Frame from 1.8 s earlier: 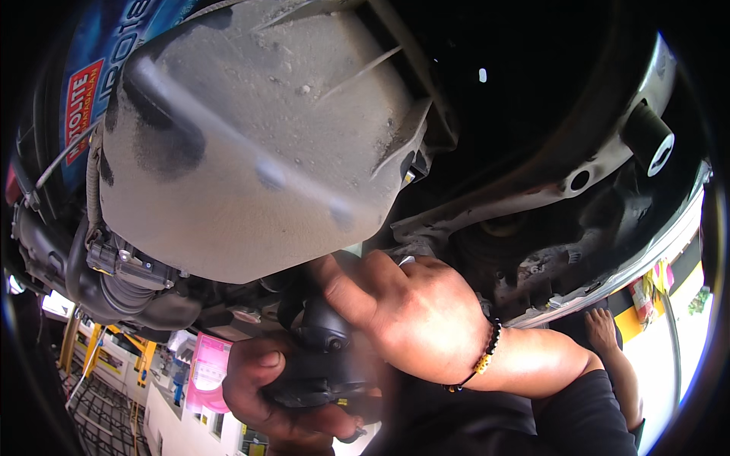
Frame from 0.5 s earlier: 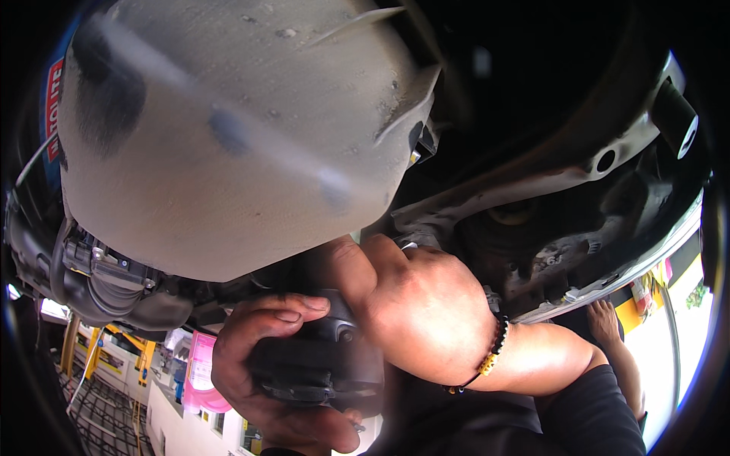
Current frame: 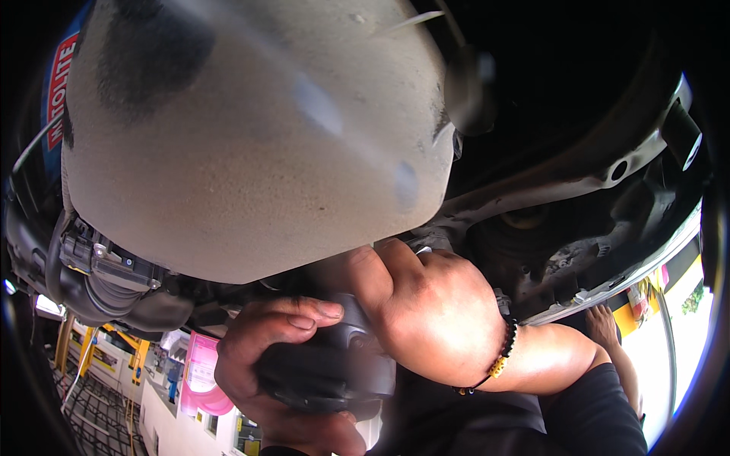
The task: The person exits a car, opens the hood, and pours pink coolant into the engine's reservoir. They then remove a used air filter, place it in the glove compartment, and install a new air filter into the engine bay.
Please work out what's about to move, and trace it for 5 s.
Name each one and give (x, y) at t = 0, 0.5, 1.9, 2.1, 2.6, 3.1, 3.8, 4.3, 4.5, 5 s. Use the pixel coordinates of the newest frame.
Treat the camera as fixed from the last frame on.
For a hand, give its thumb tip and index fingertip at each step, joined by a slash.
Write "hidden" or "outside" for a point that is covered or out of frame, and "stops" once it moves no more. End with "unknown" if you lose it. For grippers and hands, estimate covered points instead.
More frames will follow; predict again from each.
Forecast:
pink coolant bottle: (203, 376) (203, 376) (216, 363) (219, 364) (250, 405) (261, 397) (262, 367) (268, 367) (271, 377) (270, 380)
white bottle cap: hidden hidden (193, 389) (195, 387) hidden hidden hidden hidden hidden (368, 271)
black flashlight: (328, 357) (315, 366) (333, 320) (301, 368) stops
left hand: outside/(283, 318) (431, 414)/(216, 364) (231, 369)/(220, 375) (240, 373)/(229, 374) (335, 382)/(303, 378) (291, 385)/(273, 380) (278, 376)/(259, 367) (280, 368)/(259, 368) (283, 376)/(261, 373) (283, 389)/(266, 386)
right hand: (389, 295)/(365, 251) (385, 297)/(346, 246) (380, 317)/(316, 300) (335, 382)/(297, 373) (270, 426)/(270, 424) (270, 418)/(258, 401) (263, 419)/(244, 410) (285, 424)/(265, 411) (286, 442)/(270, 430) (383, 256)/(373, 235)

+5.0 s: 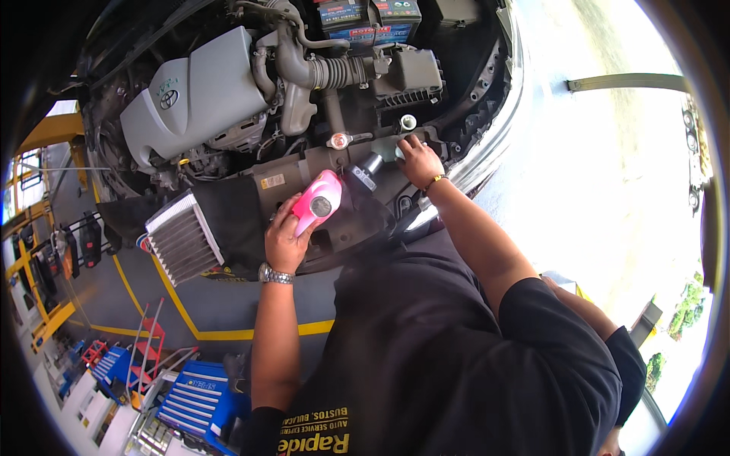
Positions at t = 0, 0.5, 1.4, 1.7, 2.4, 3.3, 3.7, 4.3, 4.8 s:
pink coolant bottle: (318, 199) (319, 200) (324, 197) (325, 192) (307, 203) (329, 200) (324, 192) (313, 200) (328, 212)
left hand: (317, 220)/(302, 215) (315, 221)/(300, 218) (329, 219)/(306, 196) (340, 201)/(313, 181) (353, 203)/(328, 181) (336, 202)/(322, 181) (340, 204)/(314, 184) (310, 219)/(287, 208) (324, 232)/(310, 227)
right hand: (401, 162)/(401, 148) (359, 193)/(353, 170) (371, 197)/(374, 177) (334, 248)/(347, 238) (346, 214)/(337, 204) (340, 210)/(339, 206) (429, 181)/(434, 178) (522, 156)/(522, 150) (357, 227)/(348, 175)

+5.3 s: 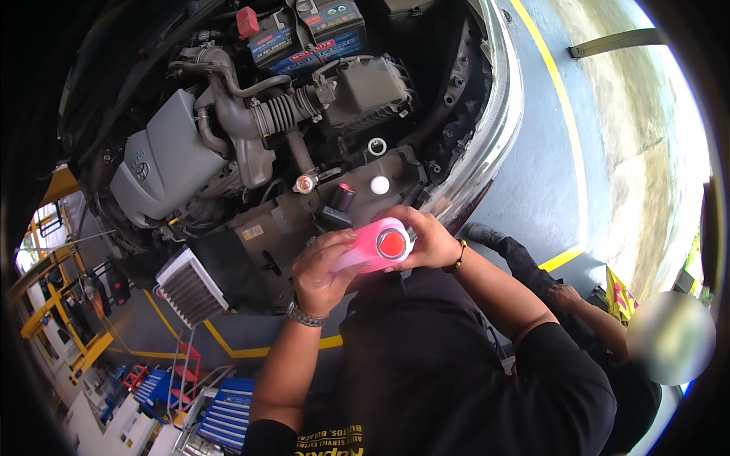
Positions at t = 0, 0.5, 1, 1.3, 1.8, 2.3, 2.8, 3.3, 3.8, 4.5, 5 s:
pink coolant bottle: (372, 246) (374, 227) (376, 219) (376, 217) (377, 214) (377, 213) (378, 212) (380, 210) (383, 208) stops
left hand: (367, 261)/(351, 243) (381, 258)/(352, 209) (386, 245)/(360, 208) (384, 243)/(360, 205) (384, 236)/(363, 204) (384, 234)/(364, 206) (383, 232)/(362, 208) (385, 231)/(363, 207) (386, 228)/(365, 204) stops
right hand: (390, 271)/(382, 217) (393, 254)/(395, 196) (397, 245)/(398, 193) (397, 242)/(399, 191) (397, 239)/(400, 189) (397, 237)/(398, 188) (397, 234)/(398, 186) (396, 232)/(400, 185) (399, 229)/(401, 188) stops

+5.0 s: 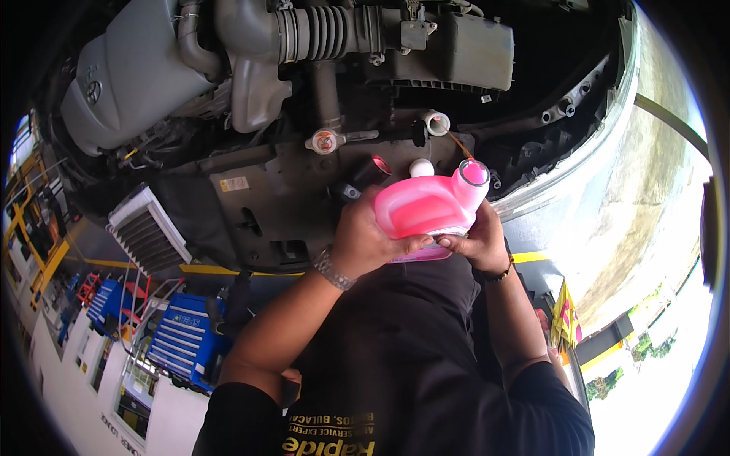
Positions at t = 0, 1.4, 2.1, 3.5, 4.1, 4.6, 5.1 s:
pink coolant bottle: (425, 211) (423, 216) (422, 219) (421, 222) (418, 225) stops
left hand: (427, 240)/(402, 198) (427, 248)/(401, 203) (429, 248)/(405, 204) (426, 251)/(402, 206) (421, 251)/(400, 206) (421, 250)/(400, 208) (423, 251)/(399, 215)
right hand: (438, 242)/(448, 189) (436, 249)/(446, 196) (436, 249)/(444, 201) (434, 251)/(443, 201) (432, 252)/(442, 205) stops

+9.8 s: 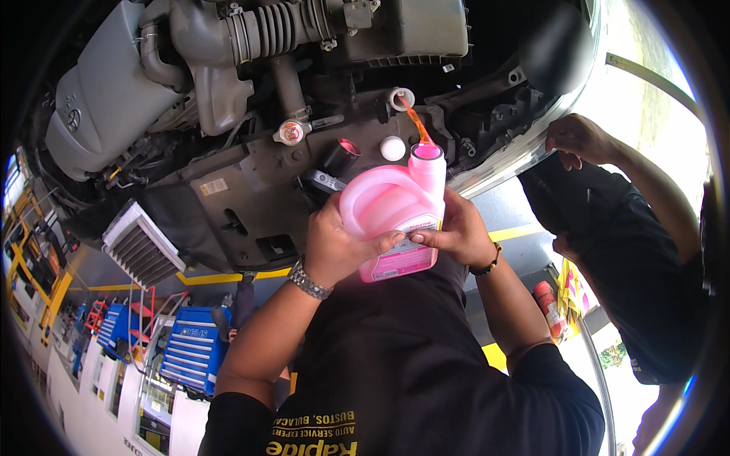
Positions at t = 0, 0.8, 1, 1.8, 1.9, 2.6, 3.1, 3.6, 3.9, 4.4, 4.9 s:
pink coolant bottle: (394, 213) (393, 213) (393, 213) (394, 217) (393, 217) (393, 216) (396, 214) (420, 241) (442, 226) (440, 231) (438, 232)
right hand: (413, 238)/(416, 191) (412, 239)/(415, 191) (412, 239)/(416, 191) (413, 243)/(417, 195) (413, 243)/(417, 195) (414, 244)/(416, 195) (415, 250)/(421, 181) (443, 242)/(448, 217) (462, 231)/(474, 208) (460, 242)/(466, 217) (461, 238)/(458, 219)

